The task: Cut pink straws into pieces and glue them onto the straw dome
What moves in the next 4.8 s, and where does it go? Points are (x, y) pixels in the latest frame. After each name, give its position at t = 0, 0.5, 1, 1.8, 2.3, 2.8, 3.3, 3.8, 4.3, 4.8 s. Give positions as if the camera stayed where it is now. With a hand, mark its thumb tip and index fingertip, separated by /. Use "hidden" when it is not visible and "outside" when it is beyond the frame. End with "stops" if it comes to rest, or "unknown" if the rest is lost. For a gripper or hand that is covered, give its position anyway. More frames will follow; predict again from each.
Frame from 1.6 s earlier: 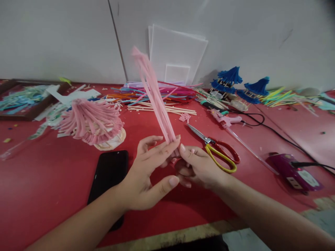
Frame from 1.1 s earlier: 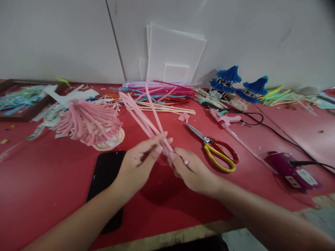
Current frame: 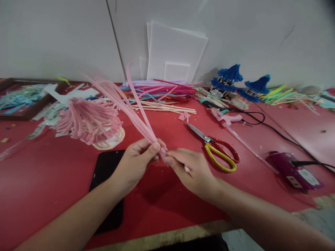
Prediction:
bundle of long pink straws: (139, 123) (144, 126) (144, 125) (142, 123) (146, 124) (141, 120) (133, 121) (141, 119) (142, 123) (146, 124)
short pink straw piece: (187, 169) (186, 175) (192, 168) (188, 165) (183, 171) (189, 161) hidden hidden hidden hidden
left hand: (163, 143)/(163, 145) (163, 144)/(162, 145) (164, 146)/(164, 149) (166, 146)/(166, 151) (167, 148)/(167, 146) (168, 150)/(168, 137) (158, 139)/(156, 131) (170, 151)/(167, 140) (165, 147)/(164, 138) (168, 151)/(167, 144)
right hand: (166, 159)/(161, 163) (163, 166)/(165, 167) (165, 164)/(166, 168) (165, 164)/(167, 178) (166, 164)/(166, 167) (164, 158)/(169, 172) (173, 150)/(165, 152) (169, 157)/(170, 156) (170, 163)/(161, 159) (168, 163)/(165, 162)

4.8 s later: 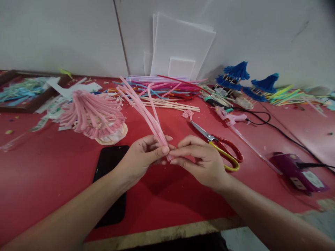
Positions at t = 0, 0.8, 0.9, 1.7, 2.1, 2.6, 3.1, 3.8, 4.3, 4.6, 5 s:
bundle of long pink straws: (150, 119) (148, 124) (150, 124) (150, 121) (151, 113) (144, 115) (150, 117) (152, 120) (161, 123) (163, 124) (169, 130)
scissors with red and yellow handles: (215, 142) (215, 142) (215, 142) (215, 142) (215, 142) (215, 142) (215, 142) (215, 142) (216, 144) (228, 144) (231, 164)
short pink straw piece: hidden hidden hidden (169, 141) (166, 148) (166, 150) (165, 152) (166, 157) (169, 164) (170, 166) (172, 172)
left hand: (173, 148)/(171, 140) (172, 149)/(169, 142) (172, 149)/(169, 142) (174, 150)/(173, 146) (172, 145)/(170, 133) (167, 142)/(172, 137) (166, 140)/(157, 136) (168, 146)/(168, 136) (172, 152)/(174, 141) (173, 153)/(175, 141) (176, 160)/(180, 145)
right hand: (172, 159)/(168, 158) (173, 158)/(173, 158) (174, 158)/(173, 160) (166, 158)/(169, 166) (166, 155)/(172, 167) (164, 157)/(171, 167) (159, 162)/(171, 170) (213, 144)/(214, 145) (222, 154)/(225, 151) (221, 149)/(229, 145) (227, 178)/(236, 168)

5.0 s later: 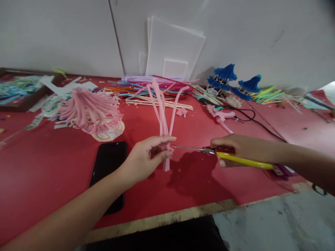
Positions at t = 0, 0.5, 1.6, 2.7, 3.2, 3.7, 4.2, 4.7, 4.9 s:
bundle of long pink straws: (163, 125) (167, 132) (172, 134) (145, 114) (147, 114) (148, 117) (148, 114) (171, 119) (176, 121)
scissors with red and yellow handles: (218, 153) (210, 156) (209, 162) (208, 139) stops
short pink straw piece: (167, 164) (168, 169) (168, 177) hidden hidden (176, 128) (175, 129) hidden hidden
left hand: (171, 153)/(174, 140) (174, 158)/(179, 146) (176, 166)/(183, 150) (160, 138)/(159, 124) (164, 141)/(161, 127) (164, 139)/(160, 128) (156, 129)/(161, 127) (160, 135)/(174, 145) (163, 139)/(179, 154)
right hand: (215, 166)/(224, 158) (205, 169)/(217, 158) (202, 179)/(219, 168) (155, 150)/(167, 151) (167, 147)/(169, 150) (178, 138)/(170, 138) (173, 138)/(171, 143) (177, 132)/(175, 144) (175, 138)/(163, 138)

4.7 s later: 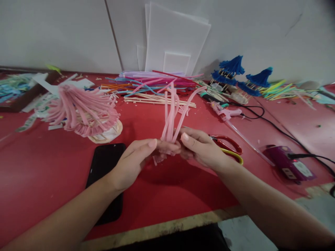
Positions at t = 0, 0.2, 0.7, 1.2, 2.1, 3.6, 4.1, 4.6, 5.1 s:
bundle of long pink straws: (172, 120) (178, 122) (183, 122) (170, 123) (149, 125) (147, 123) (143, 122) (142, 121) (147, 121)
short pink straw piece: hidden hidden hidden (178, 132) (178, 132) (178, 132) (180, 133) (177, 135) (162, 137)
left hand: (159, 139)/(176, 149) (163, 143)/(181, 160) (171, 149)/(165, 149) (174, 156)/(167, 144) (167, 145)/(167, 139) (168, 142)/(159, 138) (166, 140)/(156, 137) (165, 140)/(156, 138) (171, 146)/(159, 141)
right hand: (179, 134)/(176, 147) (176, 142)/(163, 140) (170, 145)/(171, 146) (168, 141)/(170, 149) (167, 153)/(169, 154) (166, 150)/(169, 150) (183, 140)/(183, 140) (184, 137)/(183, 139) (170, 147)/(170, 149)

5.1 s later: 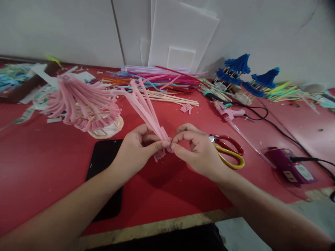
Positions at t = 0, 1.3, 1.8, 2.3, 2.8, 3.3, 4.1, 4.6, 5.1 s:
bundle of long pink straws: (149, 117) (147, 119) (146, 117) (152, 114) (147, 115) (144, 115) (150, 116) (155, 117) (157, 120)
short pink straw piece: (165, 135) (158, 131) (160, 132) (166, 139) (164, 144) (162, 142) (163, 144) (162, 144) (162, 151)
left hand: (174, 144)/(161, 139) (166, 138)/(161, 131) (170, 142)/(164, 137) (168, 135)/(167, 124) (166, 131)/(165, 125) (164, 130)/(162, 124) (166, 133)/(156, 125) (167, 138)/(166, 121) (167, 139)/(167, 123)
right hand: (172, 145)/(172, 147) (169, 147)/(169, 146) (166, 147)/(162, 164) (169, 147)/(176, 160) (162, 150)/(170, 164) (165, 146)/(163, 159) (166, 155)/(156, 158) (164, 161)/(157, 164) (231, 152)/(227, 151)

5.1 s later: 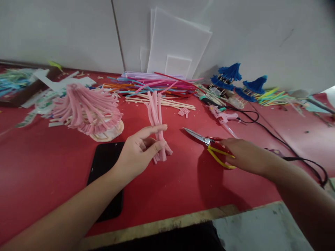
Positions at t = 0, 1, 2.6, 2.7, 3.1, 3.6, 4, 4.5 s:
bundle of long pink straws: (157, 123) (173, 139) (150, 110) (150, 113) (150, 111) (153, 112) (153, 113) (161, 116)
scissors with red and yellow handles: (213, 144) (211, 159) hidden (206, 140) stops
short pink straw piece: (162, 152) (168, 171) (157, 139) (158, 141) (157, 137) (160, 140) (174, 135) (182, 139)
left hand: (167, 141)/(166, 126) (176, 160)/(182, 146) (163, 139)/(156, 123) (163, 139)/(156, 123) (162, 138)/(159, 123) (164, 141)/(160, 126) (160, 133)/(159, 127) (151, 123)/(162, 131)
right hand: (226, 154)/(222, 152) (206, 172)/(217, 165) unknown

